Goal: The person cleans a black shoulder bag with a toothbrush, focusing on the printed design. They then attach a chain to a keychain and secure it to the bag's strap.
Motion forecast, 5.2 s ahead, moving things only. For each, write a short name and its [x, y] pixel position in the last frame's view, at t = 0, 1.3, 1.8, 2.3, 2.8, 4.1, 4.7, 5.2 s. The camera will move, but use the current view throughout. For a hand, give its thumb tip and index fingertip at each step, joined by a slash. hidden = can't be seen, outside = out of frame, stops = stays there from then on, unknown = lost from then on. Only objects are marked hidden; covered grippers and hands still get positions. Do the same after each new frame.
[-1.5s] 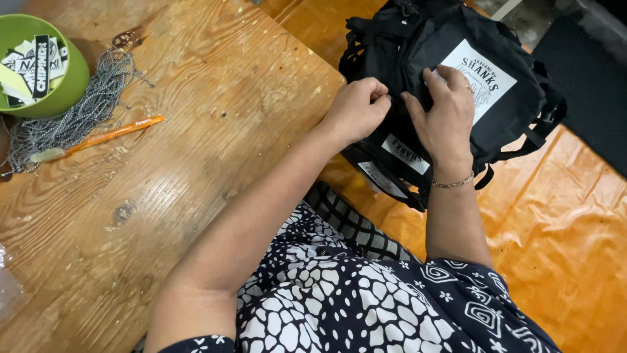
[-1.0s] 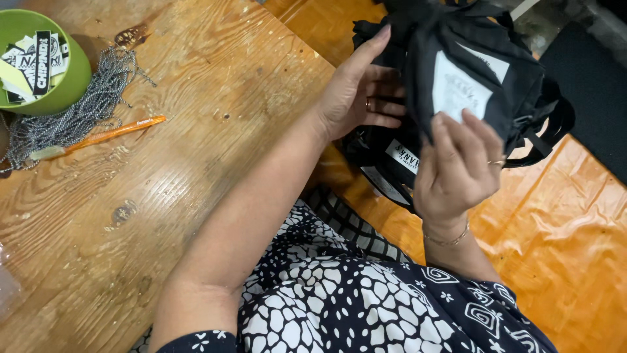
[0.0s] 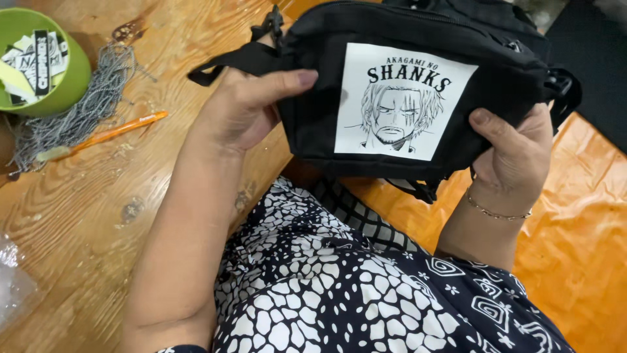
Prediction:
black shoulder bag with white Shanks print: [407, 95] [188, 140] [196, 167] [212, 171] [251, 174] [234, 158] [235, 158] [238, 155]
orange toothbrush: [105, 135] [105, 135] [105, 135] [105, 135] [105, 135] [315, 138] [310, 156] [314, 132]
left hand: [313, 79]/[320, 43] [117, 117]/[117, 62] [197, 107]/[143, 59] [285, 186]/[231, 140] [321, 207]/[279, 151] [243, 142]/[216, 108] [264, 162]/[215, 96] [273, 178]/[205, 91]
right hand: [471, 114]/[487, 75] [298, 106]/[296, 61] [294, 131]/[300, 135] [287, 136]/[278, 105] [282, 116]/[281, 111] [317, 129]/[308, 126] [310, 150]/[316, 148] [314, 124]/[323, 121]

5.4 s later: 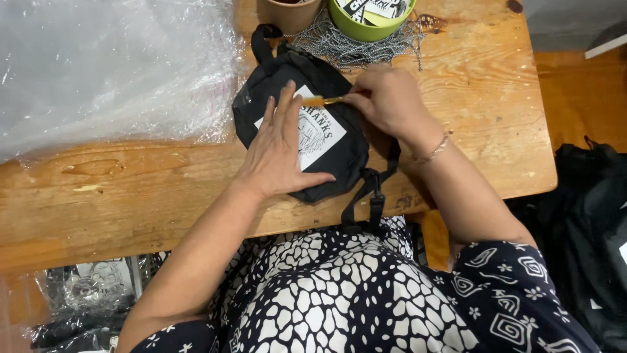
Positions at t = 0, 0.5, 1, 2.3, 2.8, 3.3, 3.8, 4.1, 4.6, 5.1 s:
black shoulder bag with white Shanks print: [304, 127] [318, 133] [327, 145] [314, 155] [315, 155] [321, 150] [323, 145] [324, 143] [326, 143] [328, 139]
orange toothbrush: [341, 99] [335, 78] [329, 98] [327, 128] [375, 135] [429, 107] [419, 101] [386, 112] [417, 100] [389, 148]
left hand: [335, 181]/[301, 97] [338, 170]/[293, 145] [338, 180]/[310, 148] [331, 177]/[288, 122] [333, 172]/[288, 121] [324, 169]/[289, 128] [338, 162]/[308, 100] [344, 164]/[306, 100] [345, 166]/[312, 103] [346, 152]/[315, 95]
right hand: [343, 97]/[357, 95] [338, 77]/[358, 78] [336, 99]/[347, 98] [336, 133]/[345, 133] [381, 143]/[397, 143] [438, 114]/[450, 116] [426, 111]/[434, 111] [389, 121]/[400, 121] [421, 108]/[431, 110] [391, 153]/[400, 152]

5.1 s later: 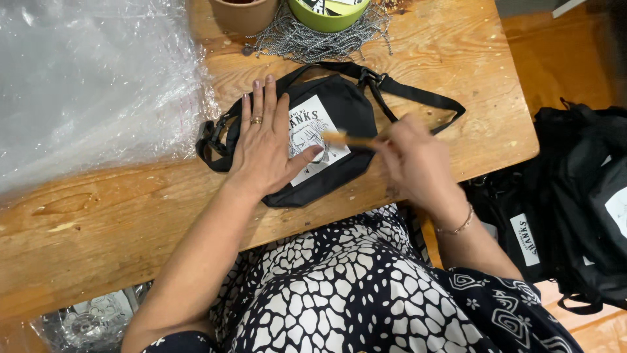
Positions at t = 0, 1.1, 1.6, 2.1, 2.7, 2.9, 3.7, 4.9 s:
black shoulder bag with white Shanks print: [306, 139] [308, 135] [308, 136] [316, 148] [313, 146] [311, 147] [311, 149] [303, 145]
orange toothbrush: [366, 143] [396, 110] [335, 119] [349, 104] [381, 98] [313, 130] [401, 93] [305, 177]
left hand: [325, 150]/[286, 96] [314, 135]/[292, 92] [330, 171]/[296, 113] [324, 182]/[310, 129] [331, 186]/[290, 95] [336, 186]/[280, 98] [327, 190]/[297, 102] [311, 154]/[294, 108]
right hand: [372, 144]/[381, 141] [409, 117]/[415, 114] [345, 121]/[350, 119] [355, 102]/[364, 103] [395, 99]/[401, 101] [313, 131]/[323, 128] [414, 93]/[419, 95] [314, 177]/[312, 176]

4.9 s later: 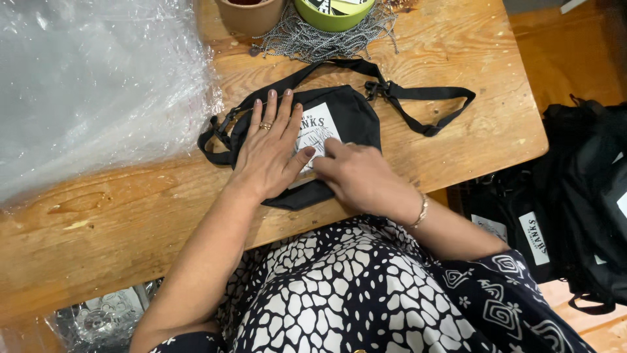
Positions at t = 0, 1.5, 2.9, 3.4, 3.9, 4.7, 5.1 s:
black shoulder bag with white Shanks print: [310, 143] [315, 151] [291, 152] stops
orange toothbrush: [312, 176] [369, 96] [314, 95] [337, 82] [321, 76] [330, 87] [350, 84]
left hand: [317, 153]/[300, 107] [334, 198]/[322, 123] [320, 183]/[269, 112] [323, 183]/[271, 114] [324, 181]/[274, 119] stops
right hand: [321, 175]/[319, 174] [346, 111]/[358, 85] [318, 92]/[326, 88] [345, 75]/[353, 74] [330, 69]/[339, 64] [335, 81]/[343, 77] [355, 78]/[365, 74]

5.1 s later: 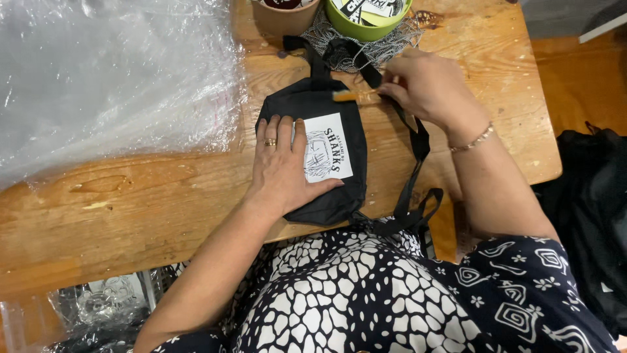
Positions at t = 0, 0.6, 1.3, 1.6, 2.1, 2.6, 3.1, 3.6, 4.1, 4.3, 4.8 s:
black shoulder bag with white Shanks print: [316, 151] [315, 151] [317, 148] [314, 148] [314, 149] [316, 148] [314, 148] [317, 174] [319, 173] [326, 166] [341, 154]
orange toothbrush: [375, 93] [380, 159] [376, 131] [347, 186] [328, 183] [335, 135] [346, 91] [439, 81] [428, 97] stops
left hand: [343, 184]/[300, 120] [338, 173]/[300, 123] [333, 164]/[298, 120] [328, 159]/[297, 119] [326, 160]/[297, 119] [337, 174]/[287, 112] [335, 164]/[291, 143] [309, 122]/[272, 100] [304, 131]/[300, 118] [305, 133]/[301, 110] [254, 82]/[247, 82]
right hand: [380, 88]/[390, 85] [388, 153]/[387, 149] [384, 127]/[389, 123] [353, 176]/[355, 176] [334, 174]/[338, 172] [340, 129]/[343, 125] [356, 86]/[360, 85] [451, 82]/[450, 81] [388, 111]/[387, 95] [346, 161]/[339, 119] [354, 137]/[348, 129]

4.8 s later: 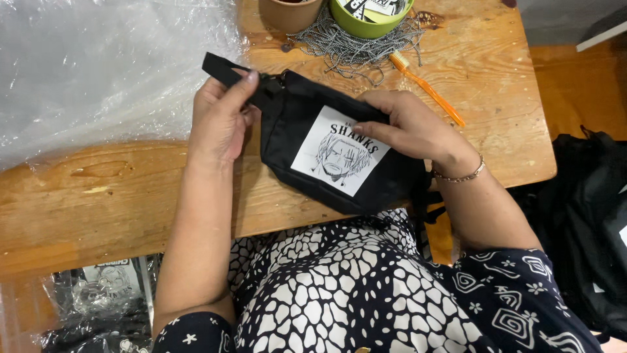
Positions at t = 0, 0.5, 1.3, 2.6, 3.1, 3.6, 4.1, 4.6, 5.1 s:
black shoulder bag with white Shanks print: [341, 145] [304, 143] [297, 147] [299, 154] stops
left hand: [259, 71]/[252, 71] [280, 94]/[274, 77] [344, 108]/[313, 99] [323, 119]/[313, 125] [318, 116]/[315, 122] [332, 116]/[321, 126] [333, 112]/[324, 124] [324, 105]/[316, 116] [330, 98]/[323, 113]
right hand: [354, 128]/[349, 121] [387, 89]/[382, 88] [412, 91]/[409, 79] [347, 104]/[350, 93] [349, 143]/[350, 140] [342, 155]/[334, 160] [339, 165]/[336, 162] [325, 163]/[331, 158] [331, 163]/[332, 159]

